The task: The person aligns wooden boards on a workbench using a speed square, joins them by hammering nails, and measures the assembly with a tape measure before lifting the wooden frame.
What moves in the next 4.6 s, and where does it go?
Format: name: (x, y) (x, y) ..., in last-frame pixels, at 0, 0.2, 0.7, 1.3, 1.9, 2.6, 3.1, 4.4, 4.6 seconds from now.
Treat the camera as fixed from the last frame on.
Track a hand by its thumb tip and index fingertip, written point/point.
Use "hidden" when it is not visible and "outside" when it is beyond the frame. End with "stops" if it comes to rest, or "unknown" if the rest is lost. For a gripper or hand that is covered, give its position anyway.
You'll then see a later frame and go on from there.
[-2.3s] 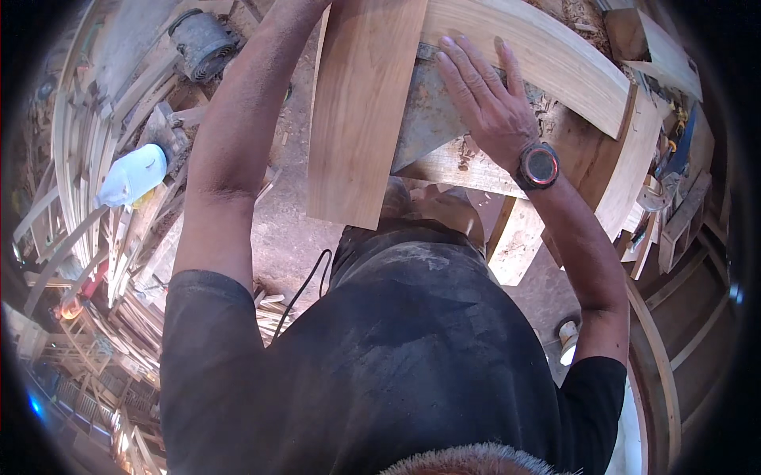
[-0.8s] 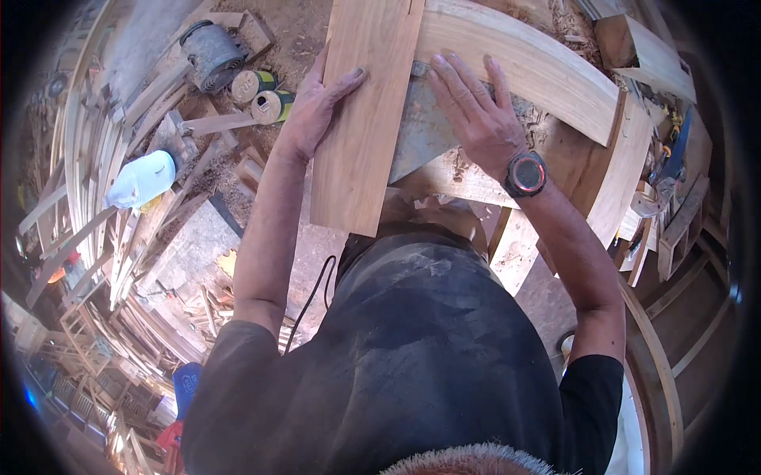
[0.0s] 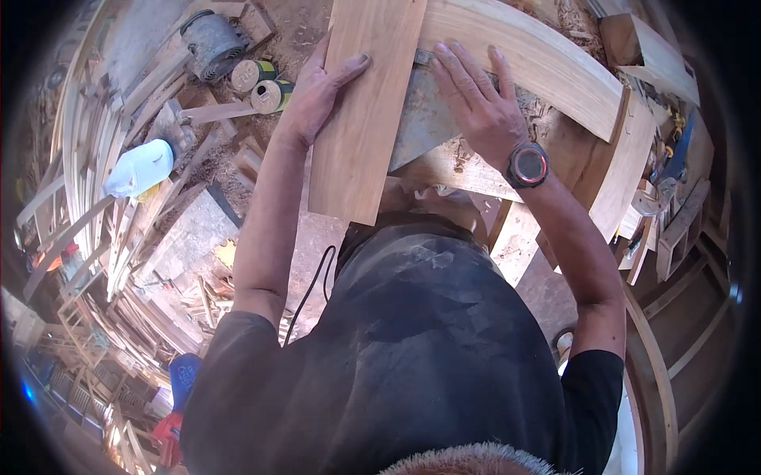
metal speed square: (421, 119) (420, 118) (424, 121) (490, 159) (489, 128) stops
red-handled claw hammer: hidden hidden hidden hidden hidden hidden (670, 196) (717, 174) (579, 50)
wide wooden board: (363, 101) (365, 97) (366, 94) (361, 92) (359, 91) (355, 86) (342, 93) (366, 90) (365, 90)
left hand: (370, 56)/(354, 34) (370, 57)/(350, 33) (388, 52)/(351, 24) (383, 50)/(349, 29) (385, 36)/(356, 25) (379, 40)/(362, 39) (370, 30)/(341, 10) (407, 24)/outside (410, 25)/outside
right hand: (456, 97)/(435, 59) (456, 97)/(435, 59) (457, 103)/(437, 63) (519, 152)/(501, 107) (624, 130)/(656, 120) (620, 132)/(643, 129) (665, 215)/(671, 218) (690, 199)/(694, 174) (590, 116)/(603, 69)

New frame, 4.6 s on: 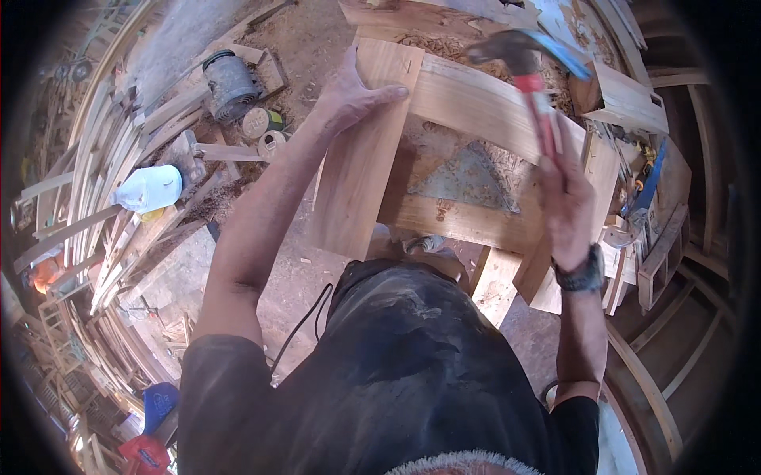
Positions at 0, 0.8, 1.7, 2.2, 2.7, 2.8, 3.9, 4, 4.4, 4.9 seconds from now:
red-handled claw hammer: (537, 104) (487, 76) (456, 70) (494, 67) (520, 71) (583, 105) (631, 153) (608, 128) (467, 72) (461, 63)
left hand: (405, 91)/(357, 43) (415, 84)/(405, 49) (413, 73)/(410, 69) (410, 84)/(383, 22) (414, 93)/(373, 25) (410, 93)/(362, 25) (408, 81)/(362, 33) (412, 83)/(359, 30) (414, 90)/(359, 32) (414, 91)/(357, 32)
right hand: (548, 159)/(559, 117) (503, 127)/(507, 90) (487, 119)/(482, 78) (510, 122)/(515, 80) (535, 123)/(539, 94) (572, 145)/(570, 139) (608, 177)/(610, 173) (590, 166)/(595, 154) (495, 119)/(492, 74) (486, 114)/(482, 70)

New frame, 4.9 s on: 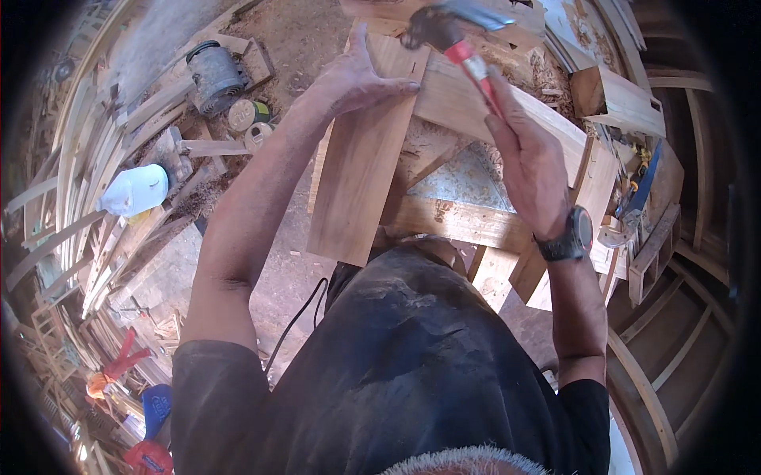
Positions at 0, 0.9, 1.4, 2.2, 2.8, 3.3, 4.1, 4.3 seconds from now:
red-handled claw hammer: (471, 65) (468, 70) (456, 72) (454, 73) (469, 74) (627, 240) (466, 69) (460, 77)
left hand: (414, 88)/(354, 23) (417, 89)/(355, 25) (418, 88)/(356, 23) (414, 86)/(356, 26) (409, 81)/(353, 21) (408, 71)/(354, 17) (413, 87)/(354, 19) (412, 88)/(356, 17)
right hand: (495, 120)/(493, 74) (486, 127)/(484, 82) (487, 120)/(484, 71) (486, 129)/(479, 80) (494, 132)/(496, 88) (604, 262)/(623, 250) (483, 123)/(485, 74) (480, 122)/(483, 73)

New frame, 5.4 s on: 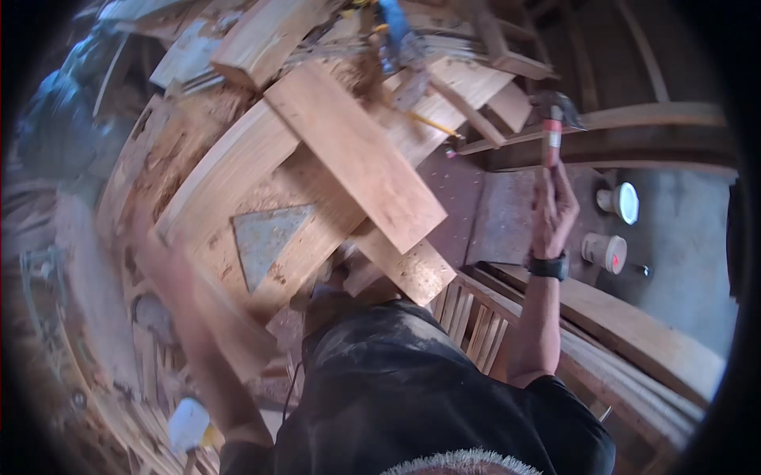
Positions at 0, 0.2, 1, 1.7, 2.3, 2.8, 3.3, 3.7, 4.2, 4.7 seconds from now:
red-handled claw hammer: (552, 139) (552, 133) (406, 127) (420, 125) (423, 128) (442, 115) (443, 145) (464, 145) (419, 130) (411, 130)
left hand: (180, 219)/(149, 202) (288, 209)/(283, 185) (178, 168)/(175, 160) (172, 161)/(172, 148) (172, 192)/(171, 182) (220, 166)/(210, 170) (233, 163)/(220, 178) (235, 165)/(225, 175) (162, 202)/(157, 203) (179, 193)/(177, 192)
right hand: (543, 170)/(552, 154) (536, 168)/(544, 148) (399, 168)/(402, 166) (411, 169)/(414, 163) (411, 170)/(416, 164) (428, 156)/(432, 140) (428, 184)/(432, 162) (438, 188)/(443, 172) (401, 179)/(412, 147) (396, 174)/(404, 149)

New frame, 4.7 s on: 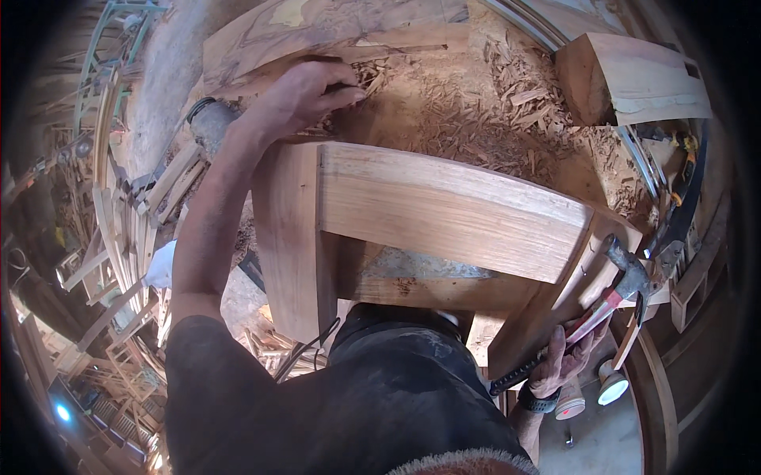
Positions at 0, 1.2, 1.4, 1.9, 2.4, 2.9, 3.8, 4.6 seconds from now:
red-handled claw hammer: (602, 310) (592, 306) (592, 317) (594, 323) (595, 318) (598, 303) (616, 398) (551, 364)
wide wooden board: (287, 237) (284, 250) (292, 254) (290, 260) (294, 267) (296, 270) (313, 294) hidden
left hand: (355, 96)/(348, 87) (246, 139)/(275, 133) (254, 144)/(280, 142) (255, 165)/(279, 161) (260, 176)/(291, 145) (253, 159)/(282, 128) (402, 104)/(418, 79) (672, 298)/(684, 291)
right hand: (562, 326)/(582, 306) (552, 325)/(563, 313) (550, 334)/(572, 313) (553, 340)/(566, 329) (559, 333)/(567, 326) (557, 324)/(575, 304) (602, 390)/(604, 386) (540, 362)/(534, 370)

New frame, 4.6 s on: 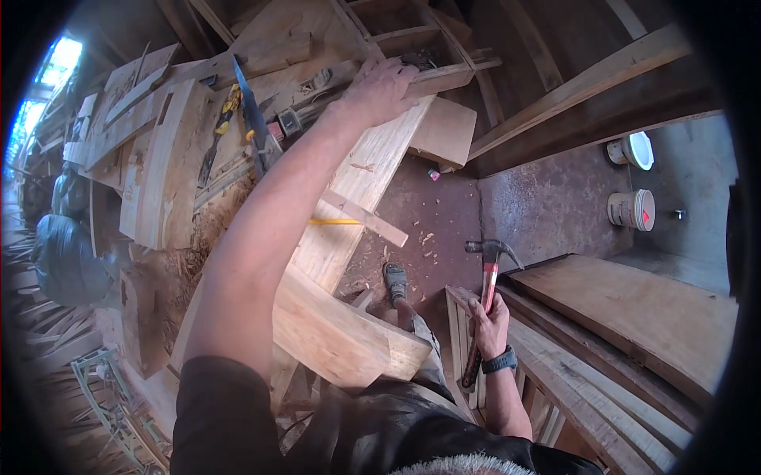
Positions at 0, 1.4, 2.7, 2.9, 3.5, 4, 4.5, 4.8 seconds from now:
red-handled claw hammer: (489, 279) (480, 166) (506, 207) (505, 203) (510, 195) (261, 343) (248, 384) (231, 381)
wooden compartment box of nails: (410, 36) (392, 95) stops
small steel nail: hidden hidden (385, 51) (375, 57) (299, 119) (198, 301) (178, 372) (180, 367)
left hand: (420, 92)/(415, 69) (381, 135)/(379, 127) (381, 40)/(390, 47) (376, 48)/(383, 50) (280, 132)/(293, 100) (136, 382)/(130, 363) (178, 374)/(176, 368) (181, 368)/(178, 362)
right hand: (473, 295)/(482, 304) (453, 185)/(459, 181) (474, 226)/(483, 220) (474, 226)/(484, 219) (476, 232)/(488, 215) (308, 392)/(303, 346) (279, 414)/(284, 397) (264, 413)/(257, 385)

